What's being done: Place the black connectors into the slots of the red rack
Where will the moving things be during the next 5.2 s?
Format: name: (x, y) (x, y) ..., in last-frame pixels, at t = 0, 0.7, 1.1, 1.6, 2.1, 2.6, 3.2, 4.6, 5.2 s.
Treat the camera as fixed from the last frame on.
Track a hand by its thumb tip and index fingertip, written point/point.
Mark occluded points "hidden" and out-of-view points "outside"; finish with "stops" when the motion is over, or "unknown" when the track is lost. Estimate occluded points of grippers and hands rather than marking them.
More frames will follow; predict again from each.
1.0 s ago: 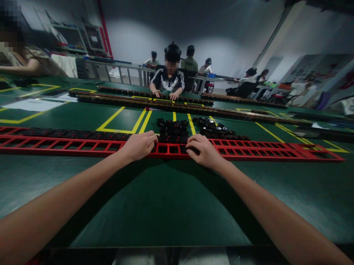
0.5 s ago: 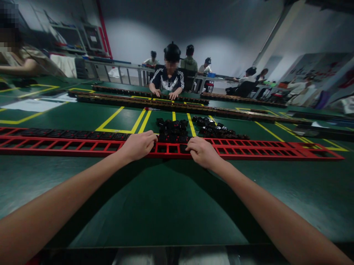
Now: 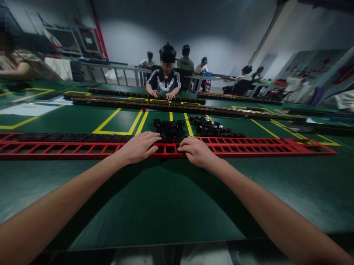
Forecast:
black square connector: hidden hidden hidden (150, 123) (137, 137) (138, 142) (158, 149) (160, 149) (161, 149)
left hand: (158, 147)/(161, 140) (158, 151)/(164, 138) (155, 126)/(163, 119) (149, 127)/(151, 123) (139, 140)/(143, 132) (137, 147)/(141, 135) (151, 149)/(164, 143) (162, 151)/(165, 146) (160, 149)/(163, 150)
right hand: (185, 149)/(177, 152) (184, 148)/(176, 152) (189, 146)/(180, 146) (194, 141)/(187, 141) (196, 140)/(189, 141) (195, 140)/(190, 141) (198, 140)/(195, 142) (204, 139)/(196, 141) (203, 139)/(195, 141)

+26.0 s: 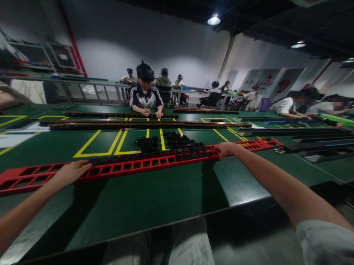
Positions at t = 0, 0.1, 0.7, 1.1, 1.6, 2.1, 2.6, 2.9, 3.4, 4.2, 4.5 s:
black square connector: hidden hidden hidden hidden hidden hidden hidden (152, 144) (169, 143) (172, 148) (173, 150)
right hand: (219, 158)/(213, 151) (215, 154)/(214, 150) (166, 150)/(165, 152) (180, 143)/(179, 145) (175, 147)/(175, 145) (173, 148)/(174, 146) (173, 148)/(174, 146) (149, 147)/(153, 144) (167, 144)/(166, 142) (170, 151)/(170, 144) (169, 151)/(169, 150)

